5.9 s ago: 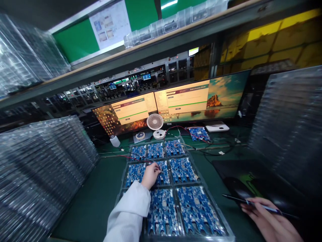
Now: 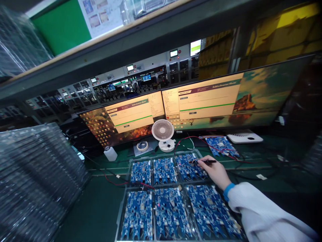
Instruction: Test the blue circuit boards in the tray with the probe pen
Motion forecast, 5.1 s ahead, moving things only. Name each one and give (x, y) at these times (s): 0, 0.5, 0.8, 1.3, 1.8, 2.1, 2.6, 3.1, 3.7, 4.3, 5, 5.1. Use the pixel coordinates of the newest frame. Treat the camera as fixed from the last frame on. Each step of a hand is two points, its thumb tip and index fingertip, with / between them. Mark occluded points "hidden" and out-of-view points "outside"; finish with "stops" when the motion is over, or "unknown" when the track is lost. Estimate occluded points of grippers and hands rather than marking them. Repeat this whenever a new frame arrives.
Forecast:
black marker-style probe pen: (204, 162) (206, 162) (234, 168) hidden hidden outside outside outside outside (295, 235) (314, 241) (311, 240)
black pen cap: hidden hidden hidden outside hidden outside (264, 222) (259, 221) (261, 222) (279, 209) (313, 214) (310, 213)
red and black power lead: (184, 138) (184, 138) (184, 138) (184, 138) (184, 138) (184, 138) (183, 137) (182, 137) (189, 139) (219, 193) (195, 175) (195, 175)
yellow-tipped test cable: (207, 159) (207, 159) (207, 159) (207, 159) (207, 159) (207, 159) (207, 159) (207, 159) (209, 160) (248, 232) (235, 203) (234, 203)
right hand: (198, 160)/(199, 162) (200, 159)/(201, 161) (219, 164)/(220, 168) unknown

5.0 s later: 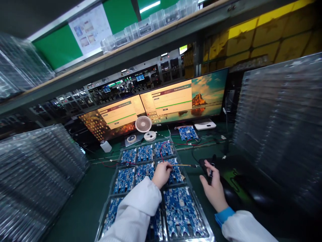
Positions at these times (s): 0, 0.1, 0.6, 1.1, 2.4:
black marker-style probe pen: (210, 173) (210, 174) (206, 173) (193, 182) (188, 185)
black pen cap: (213, 161) (213, 161) (207, 161) (187, 166) (184, 170)
red and black power lead: (163, 152) (162, 152) (164, 149) (155, 154) (162, 147)
left hand: (170, 169)/(173, 168) (170, 170)/(173, 168) (170, 171)/(174, 169) (148, 168)/(150, 162) (157, 162)/(160, 160)
right hand: (200, 174)/(205, 165) (200, 174)/(205, 165) (196, 176)/(199, 167) (189, 188)/(186, 183) (187, 195)/(181, 184)

